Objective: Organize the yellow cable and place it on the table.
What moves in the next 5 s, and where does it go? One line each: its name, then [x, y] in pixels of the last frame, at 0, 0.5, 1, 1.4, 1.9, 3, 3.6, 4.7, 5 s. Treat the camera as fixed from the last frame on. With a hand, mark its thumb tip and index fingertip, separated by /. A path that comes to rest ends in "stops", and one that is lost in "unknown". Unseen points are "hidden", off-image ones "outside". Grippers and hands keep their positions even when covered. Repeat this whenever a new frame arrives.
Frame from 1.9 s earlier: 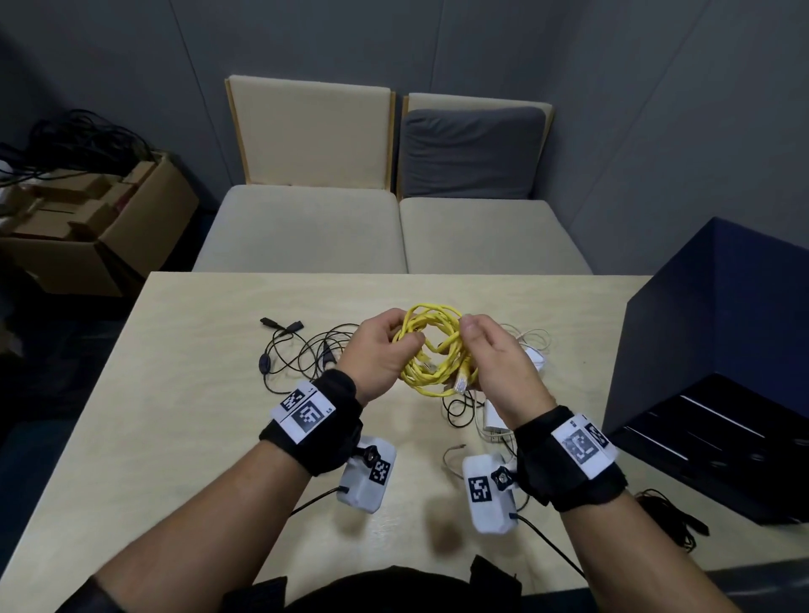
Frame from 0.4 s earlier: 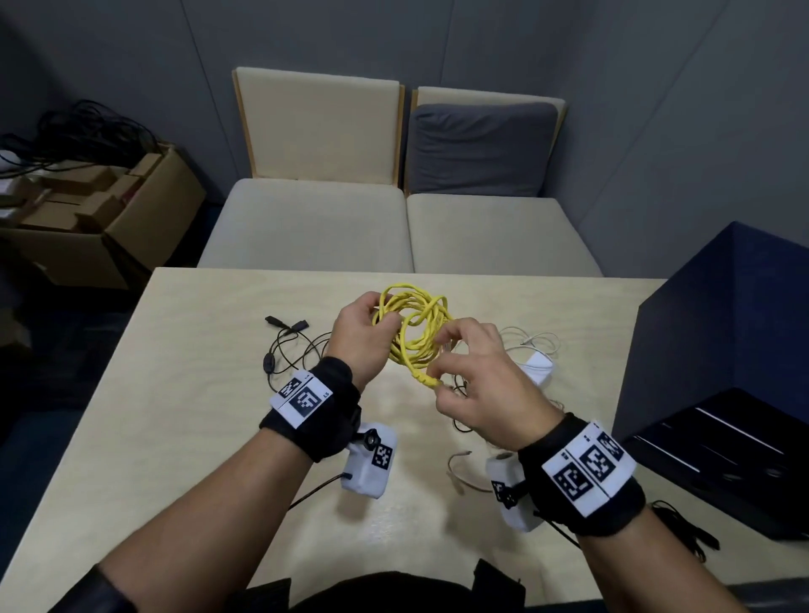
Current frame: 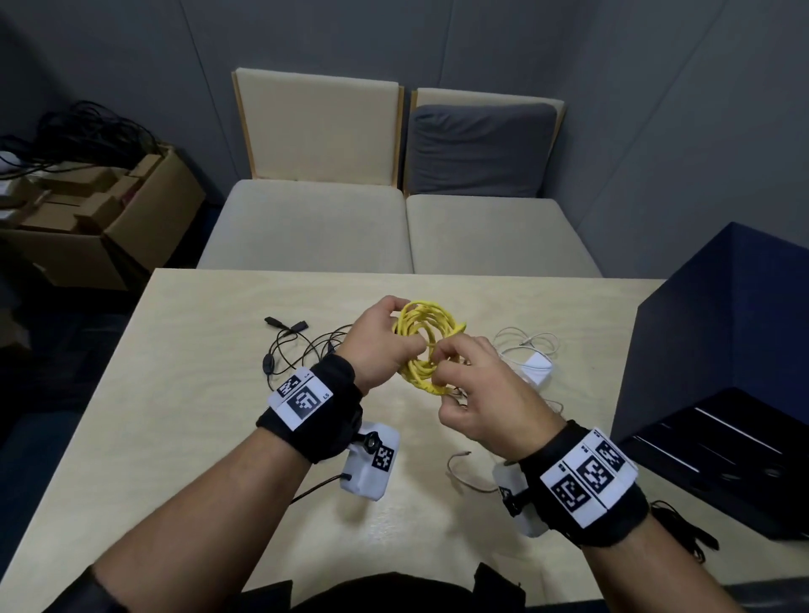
yellow cable: [427, 341] [430, 327] [448, 354] [439, 354] [442, 353] [447, 352] [460, 344] [453, 344] [443, 348]
left hand: [429, 340]/[422, 316] [414, 322]/[417, 309] [446, 335]/[446, 305] [445, 323]/[447, 301] [440, 347]/[441, 316] [448, 337]/[435, 313] [433, 341]/[429, 339] [443, 333]/[436, 321] [427, 318]/[436, 329]
right hand: [445, 398]/[437, 393] [478, 383]/[472, 381] [461, 304]/[457, 312] [455, 315]/[448, 311] [456, 313]/[453, 309] [463, 301]/[458, 313] [489, 298]/[477, 311] [487, 309]/[474, 322] [469, 314]/[457, 323]

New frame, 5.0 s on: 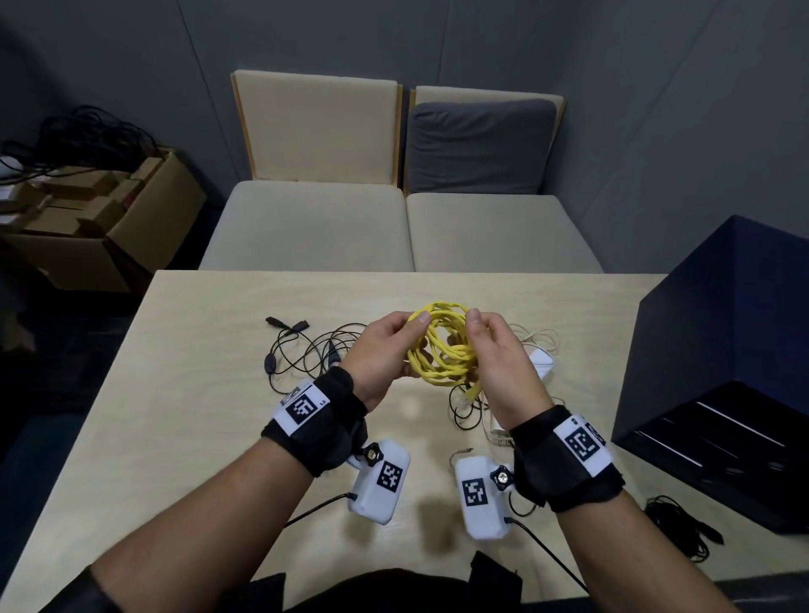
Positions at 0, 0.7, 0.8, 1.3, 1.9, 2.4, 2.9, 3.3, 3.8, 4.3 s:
yellow cable: [442, 345] [433, 363] [432, 357] [427, 337] [407, 333] [433, 327] [428, 330] [429, 331] [414, 331] [422, 336]
left hand: [426, 315]/[435, 326] [421, 357]/[423, 355] [424, 353]/[422, 347] [423, 338]/[418, 309] [399, 323]/[398, 292] [418, 318]/[415, 288] [411, 329]/[410, 302] [412, 327]/[413, 302] [416, 337]/[416, 306] [413, 336]/[419, 308]
right hand: [468, 310]/[456, 320] [468, 342]/[453, 323] [466, 346]/[458, 325] [451, 336]/[461, 351] [574, 319]/[575, 346] [461, 338]/[450, 347] [441, 313]/[420, 314] [468, 313]/[477, 312] [431, 331]/[422, 331] [429, 332]/[439, 329]

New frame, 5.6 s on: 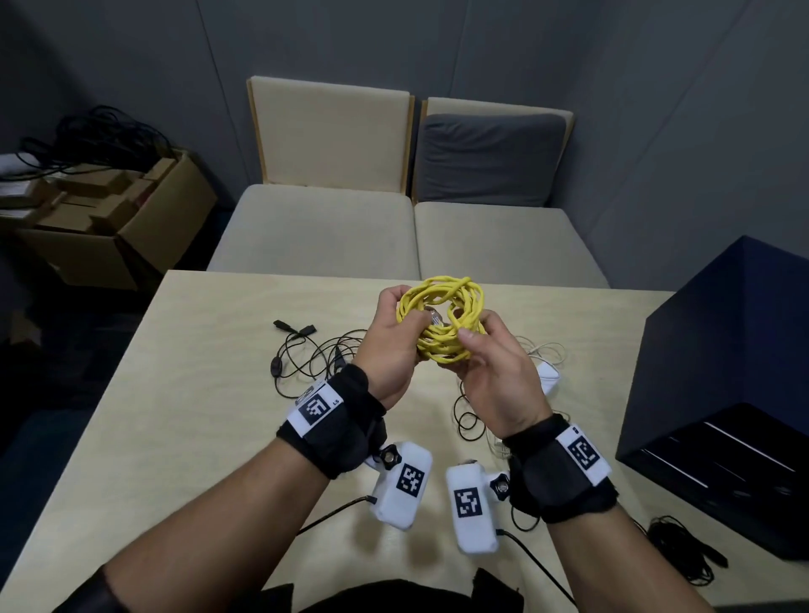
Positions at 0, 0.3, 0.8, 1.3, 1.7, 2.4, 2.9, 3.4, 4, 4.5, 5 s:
yellow cable: [442, 319] [449, 325] [451, 326] [451, 330] [448, 333] [451, 338] [448, 358] [446, 387] [551, 481] [632, 473] [645, 448]
left hand: [429, 316]/[425, 296] [427, 307]/[432, 294] [446, 331]/[447, 302] [451, 348]/[444, 304] [444, 353]/[441, 306] [444, 336]/[442, 306] [437, 330]/[436, 323] [434, 355]/[433, 353] [530, 450]/[528, 435] [592, 448]/[596, 439] [606, 437]/[609, 428]
right hand: [457, 334]/[447, 312] [461, 341]/[441, 310] [464, 341]/[445, 320] [461, 349]/[440, 324] [458, 353]/[439, 324] [459, 342]/[439, 323] [461, 341]/[444, 338] [460, 369]/[457, 361] [555, 479]/[556, 475] [619, 472]/[624, 469] [631, 455]/[635, 449]

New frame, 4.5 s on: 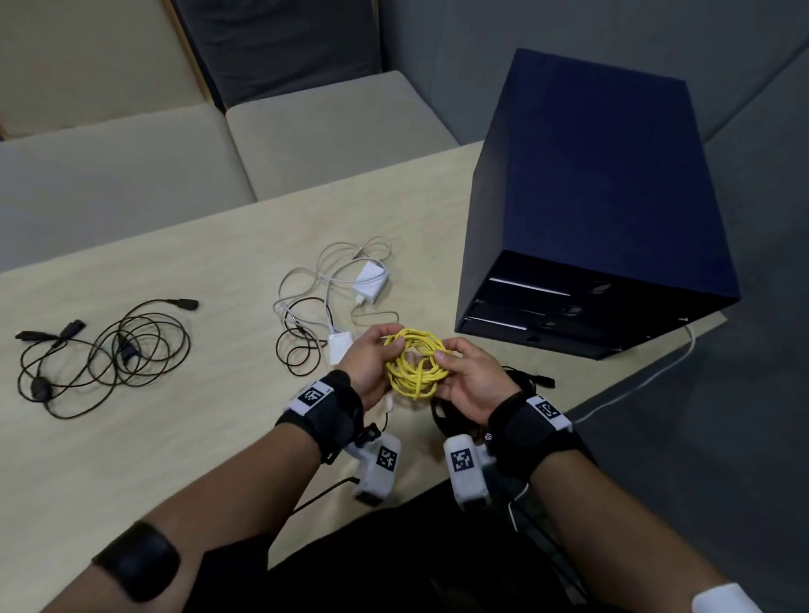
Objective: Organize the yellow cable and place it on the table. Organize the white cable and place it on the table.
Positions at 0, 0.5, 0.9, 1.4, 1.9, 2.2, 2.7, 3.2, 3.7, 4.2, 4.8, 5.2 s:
yellow cable: [415, 363] [438, 330] [438, 330] [438, 330] [439, 334] [437, 335] [444, 347] [445, 344] [438, 347] stops
left hand: [403, 342]/[406, 331] [425, 321]/[425, 311] [425, 320]/[428, 308] [428, 314]/[431, 297] [423, 315]/[427, 303] [422, 327]/[422, 314] [431, 339]/[427, 332] [417, 321]/[420, 322] [403, 326]/[406, 321] [256, 362]/[263, 353] [235, 367]/[243, 360] [244, 356]/[251, 348]
right hand: [431, 355]/[434, 350] [450, 329]/[454, 322] [431, 324]/[434, 320] [429, 336]/[421, 319] [430, 339]/[428, 324] [441, 335]/[442, 333] [450, 346]/[460, 343] [463, 327]/[463, 341] [473, 328]/[475, 338] [383, 346]/[383, 349] [327, 340]/[328, 320] [327, 349]/[329, 317]

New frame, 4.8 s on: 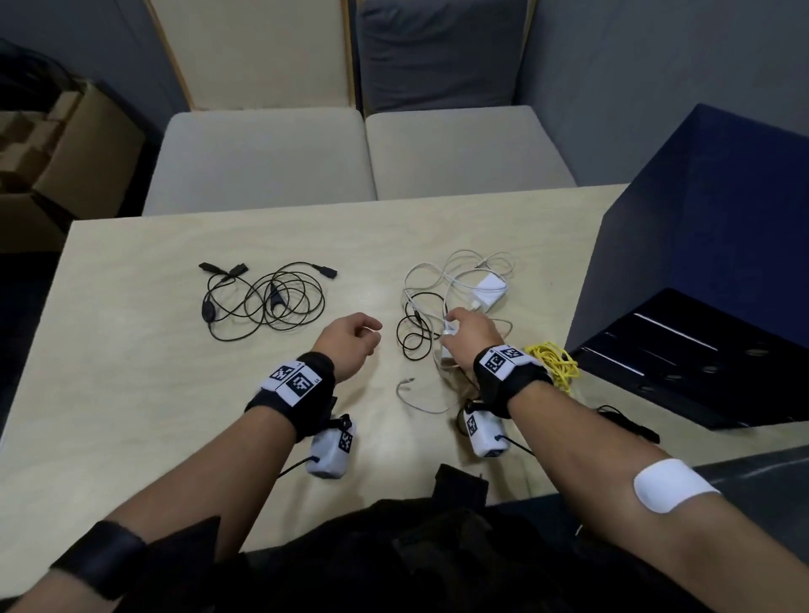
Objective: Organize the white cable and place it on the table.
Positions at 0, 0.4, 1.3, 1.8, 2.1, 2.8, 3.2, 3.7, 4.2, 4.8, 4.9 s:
white cable with charger plug: [450, 331] [448, 326] [375, 292] [350, 244] [341, 286] [373, 304] [367, 215] [323, 291] [326, 302] [300, 297] [301, 286]
left hand: [375, 334]/[382, 330] [385, 326]/[391, 321] [388, 266]/[398, 276] [283, 312]/[285, 321] [321, 287]/[336, 291] [354, 242]/[373, 263] [232, 258]/[243, 264] [281, 236]/[292, 238] [324, 219]/[342, 183] [277, 207]/[288, 170] [257, 215]/[260, 168]
right hand: [447, 334]/[449, 316] [442, 342]/[448, 314] [439, 278]/[467, 240] [414, 211]/[413, 216] [378, 203]/[364, 200] [360, 271]/[347, 266] [545, 180]/[575, 175] [486, 253]/[465, 230] [415, 268]/[417, 284] [359, 308]/[360, 319] [386, 284]/[383, 307]

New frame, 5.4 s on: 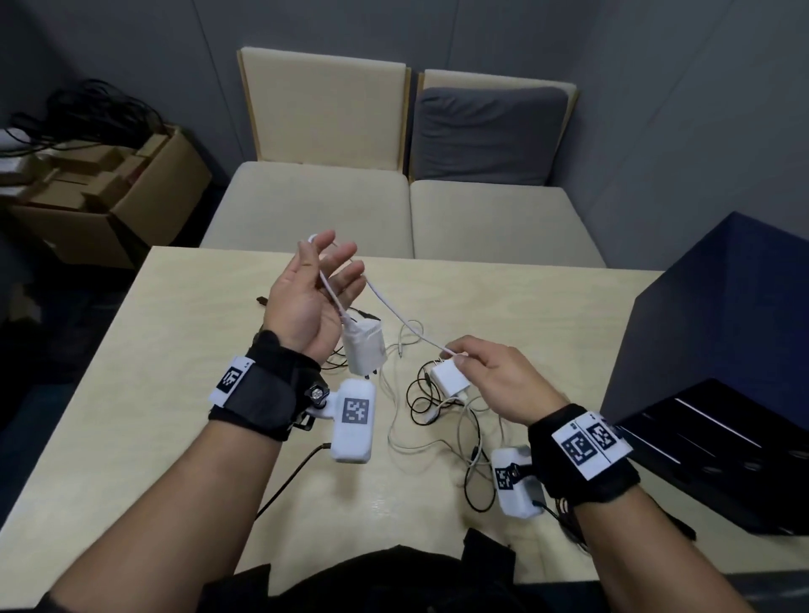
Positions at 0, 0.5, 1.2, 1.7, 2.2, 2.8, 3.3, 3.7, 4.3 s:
white cable with charger plug: [362, 329] [355, 336] [404, 386] [418, 359] [379, 331] [401, 335] [401, 350] [378, 309] [390, 308]
left hand: [307, 241]/[335, 234] [361, 290]/[349, 248] [423, 339]/[455, 341] [425, 304]/[444, 269] [369, 282]/[348, 249] [411, 307]/[436, 306] [383, 282]/[422, 265] [333, 241]/[353, 210] [396, 314]/[412, 276]
right hand: [456, 357]/[441, 363] [429, 364]/[418, 366] [464, 274]/[464, 278] [444, 303]/[443, 324] [419, 377]/[423, 383] [436, 295]/[451, 302] [463, 301]/[463, 322] [448, 338]/[448, 358] [426, 338]/[422, 343]

